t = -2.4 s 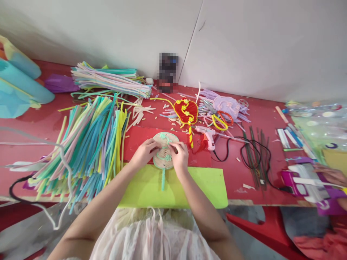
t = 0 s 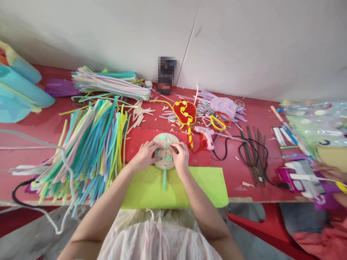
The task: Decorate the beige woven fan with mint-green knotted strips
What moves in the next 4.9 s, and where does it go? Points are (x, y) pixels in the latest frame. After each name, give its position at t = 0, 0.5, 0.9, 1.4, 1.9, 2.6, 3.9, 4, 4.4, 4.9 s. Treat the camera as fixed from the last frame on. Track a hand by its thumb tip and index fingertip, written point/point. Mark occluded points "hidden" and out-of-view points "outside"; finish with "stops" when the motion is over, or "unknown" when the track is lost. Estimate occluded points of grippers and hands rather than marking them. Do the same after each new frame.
pink hot glue gun: (206, 134) (207, 134) (209, 133) (219, 139) (218, 139) (206, 147) (206, 150) stops
right hand: (171, 147)/(170, 144) (208, 137)/(212, 137) (210, 137)/(210, 138) (222, 146)/(223, 146) (222, 151)/(224, 147) (212, 155)/(212, 152) (213, 157)/(213, 152) (214, 156)/(213, 151) (217, 153)/(214, 148) (218, 157)/(216, 149)

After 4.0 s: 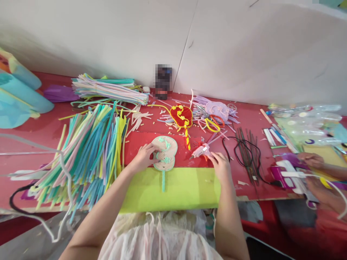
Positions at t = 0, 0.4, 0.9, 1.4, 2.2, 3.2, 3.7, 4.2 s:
left hand: (158, 160)/(160, 152) (158, 160)/(160, 152) (158, 160)/(160, 152) (158, 160)/(160, 152) (158, 160)/(160, 152) (158, 159)/(160, 151) (151, 144)/(153, 138) (155, 144)/(156, 142)
right hand: (210, 157)/(209, 152) (212, 154)/(210, 149) (214, 158)/(212, 150) (212, 151)/(208, 147) (188, 139)/(190, 141) (165, 157)/(161, 149) (165, 165)/(163, 153) (165, 166)/(164, 155)

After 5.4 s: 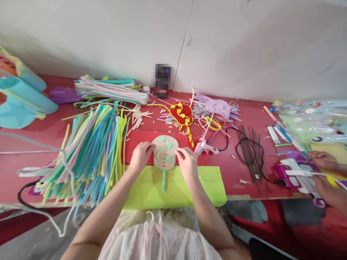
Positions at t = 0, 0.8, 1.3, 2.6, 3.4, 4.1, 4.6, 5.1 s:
left hand: (154, 147)/(155, 147) (160, 151)/(163, 149) (160, 151)/(163, 149) (164, 147)/(166, 147) (159, 152)/(159, 152) (158, 152)/(160, 149) (162, 151)/(163, 149) (161, 150)/(163, 149)
right hand: (178, 152)/(175, 150) (172, 153)/(169, 144) (172, 154)/(169, 144) (173, 157)/(169, 146) (173, 156)/(169, 146) (174, 157)/(170, 146) (173, 153)/(167, 148) (169, 148)/(167, 150)

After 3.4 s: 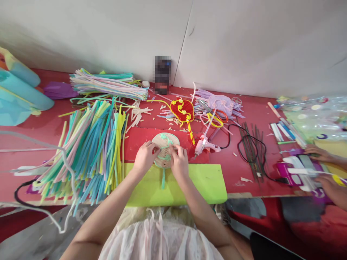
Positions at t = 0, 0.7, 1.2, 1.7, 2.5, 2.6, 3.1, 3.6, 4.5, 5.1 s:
right hand: (173, 155)/(169, 144) (174, 155)/(170, 144) (173, 151)/(168, 146) (169, 146)/(168, 148) (170, 144)/(170, 146) (169, 144)/(169, 146) (179, 150)/(175, 146) (174, 158)/(169, 151) (169, 157)/(167, 148) (168, 155)/(166, 146)

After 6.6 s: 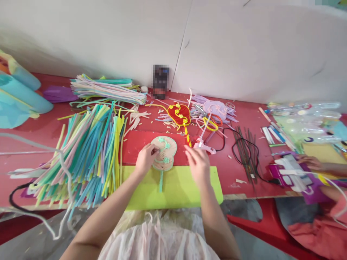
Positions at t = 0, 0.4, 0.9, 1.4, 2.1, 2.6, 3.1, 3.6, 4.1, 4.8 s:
pink hot glue gun: (200, 144) (199, 146) (205, 146) stops
right hand: (188, 154)/(185, 146) (207, 151)/(208, 145) (212, 154)/(213, 149) (211, 157)/(213, 154) (171, 153)/(169, 152) (170, 148)/(169, 145) (170, 152)/(169, 148) (170, 151)/(169, 148) (169, 152)/(166, 148) (173, 155)/(168, 147)

